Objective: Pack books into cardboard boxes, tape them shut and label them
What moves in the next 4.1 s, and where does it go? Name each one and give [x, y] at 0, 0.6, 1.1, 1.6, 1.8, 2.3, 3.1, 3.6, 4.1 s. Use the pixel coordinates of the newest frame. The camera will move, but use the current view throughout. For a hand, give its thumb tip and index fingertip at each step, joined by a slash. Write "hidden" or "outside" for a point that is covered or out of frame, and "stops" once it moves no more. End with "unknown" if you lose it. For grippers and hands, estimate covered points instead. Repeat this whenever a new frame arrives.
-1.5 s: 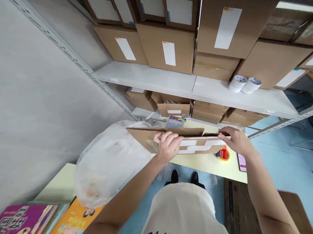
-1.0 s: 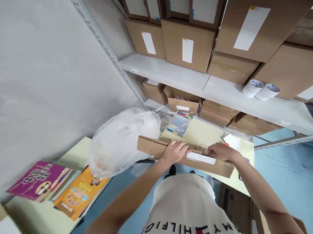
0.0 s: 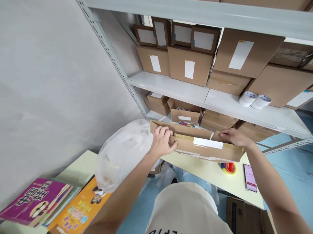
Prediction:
brown cardboard box with white labels: [196, 143] [199, 144] [195, 145] [195, 147] [195, 149] [194, 151] [195, 155] [192, 155] [194, 151]
left hand: [175, 141]/[172, 136] [180, 154]/[172, 153] [183, 153]/[176, 152] [170, 145]/[170, 128] [167, 144]/[168, 126] [169, 141]/[174, 125] [165, 160]/[180, 130] [176, 152]/[179, 138] [180, 150]/[180, 126]
right hand: [218, 134]/[223, 140] [231, 130]/[231, 135] [226, 134]/[224, 136] [218, 146]/[220, 133] [216, 152]/[217, 133] [213, 153]/[215, 130] [229, 147]/[232, 139] [219, 161]/[226, 147] [218, 160]/[224, 143]

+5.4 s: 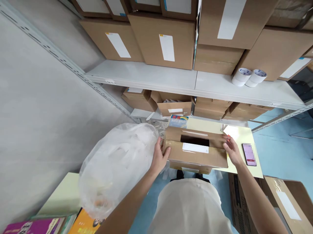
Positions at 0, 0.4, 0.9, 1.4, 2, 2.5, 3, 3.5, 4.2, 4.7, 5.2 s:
brown cardboard box with white labels: [195, 148] [193, 145] [194, 138] [199, 137] [202, 134] [206, 132] [207, 134] [201, 141] [195, 143] stops
blue and orange tape dispenser: [228, 138] [228, 138] [228, 138] [228, 138] [228, 138] [235, 145] [238, 154] [239, 133] [213, 126] [213, 126] [216, 128]
left hand: [168, 147]/[160, 137] [168, 146]/[164, 135] [170, 138]/[163, 126] [183, 140]/[180, 127] [197, 144]/[192, 127] [199, 136]/[194, 123] [202, 140]/[197, 126] [197, 150]/[200, 136] [195, 122]/[198, 125] [197, 126]/[199, 128] [170, 129]/[170, 131]
right hand: [221, 144]/[221, 137] [217, 146]/[217, 143] unknown

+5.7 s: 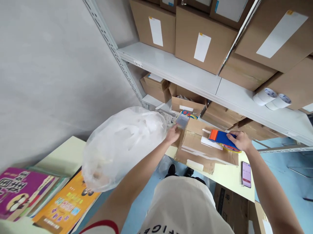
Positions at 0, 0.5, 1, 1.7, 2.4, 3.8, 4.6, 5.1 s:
brown cardboard box with white labels: [203, 146] [202, 143] [216, 147] [230, 143] [233, 143] [212, 145] [213, 146] [201, 150]
blue and orange tape dispenser: [224, 140] [224, 139] [236, 142] [258, 151] [255, 152] [229, 181] stops
left hand: [182, 131]/[181, 124] [197, 141]/[190, 119] [203, 154]/[204, 126] [235, 168]/[235, 142] [236, 164]/[238, 153] [183, 155]/[184, 144] [184, 122]/[185, 113] [185, 129]/[183, 122]
right hand: [228, 134]/[228, 140] [228, 136]/[228, 140] [231, 137]/[237, 142] [248, 147]/[250, 153] [241, 147]/[244, 150] [225, 152]/[228, 144] [238, 157]/[238, 144] unknown

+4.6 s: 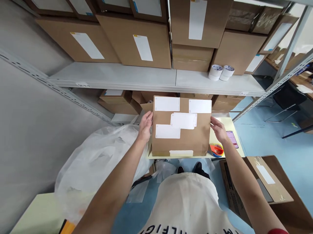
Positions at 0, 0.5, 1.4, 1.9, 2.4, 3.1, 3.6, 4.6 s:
brown cardboard box with white labels: [181, 127] [179, 137] [182, 131] [183, 134] [182, 137] [195, 130] stops
left hand: [150, 120]/[152, 112] [160, 126]/[158, 122] [149, 132]/[145, 127] [150, 122]/[145, 114] [153, 150]/[155, 136] [180, 144]/[167, 126] [177, 145]/[167, 130] [160, 132]/[156, 129]

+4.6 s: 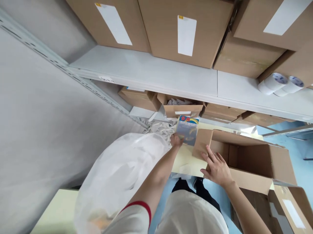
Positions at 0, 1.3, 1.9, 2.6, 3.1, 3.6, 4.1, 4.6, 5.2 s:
brown cardboard box with white labels: [240, 159] [235, 155] [234, 159] [244, 164] [243, 160] [241, 157] [237, 153] [235, 149] [234, 147]
blue book with a white paper sheet: [187, 129] [217, 142] [272, 172] [265, 171] [265, 171] [265, 171] [265, 171] hidden hidden
left hand: [182, 139]/[177, 134] [179, 161]/[166, 148] [234, 152]/[238, 151] [216, 148]/[206, 131] [212, 151]/[210, 142] [219, 166]/[218, 150] [213, 154]/[211, 151] [214, 145]/[200, 132] [223, 148]/[224, 137]
right hand: [203, 167]/[200, 154] [245, 168]/[259, 153] [250, 169]/[266, 156] unknown

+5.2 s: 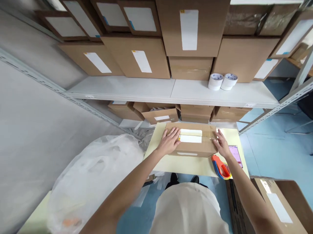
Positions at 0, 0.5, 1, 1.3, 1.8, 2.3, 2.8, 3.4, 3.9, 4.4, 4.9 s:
blue and orange tape dispenser: [221, 168] [221, 165] [208, 147] [194, 129] [194, 129] [196, 131] [197, 131] [200, 135] [202, 132] [232, 131] [226, 137]
left hand: [179, 141]/[182, 131] [183, 149]/[182, 132] [184, 154]/[183, 133] [184, 150]/[182, 134] [186, 125]/[189, 129] [189, 128]/[188, 129] [175, 127]/[174, 130] [166, 134]/[164, 132] [176, 148]/[171, 127] [178, 153]/[174, 127] [214, 156]/[209, 131]
right hand: [215, 140]/[214, 134] [217, 170]/[219, 165] unknown

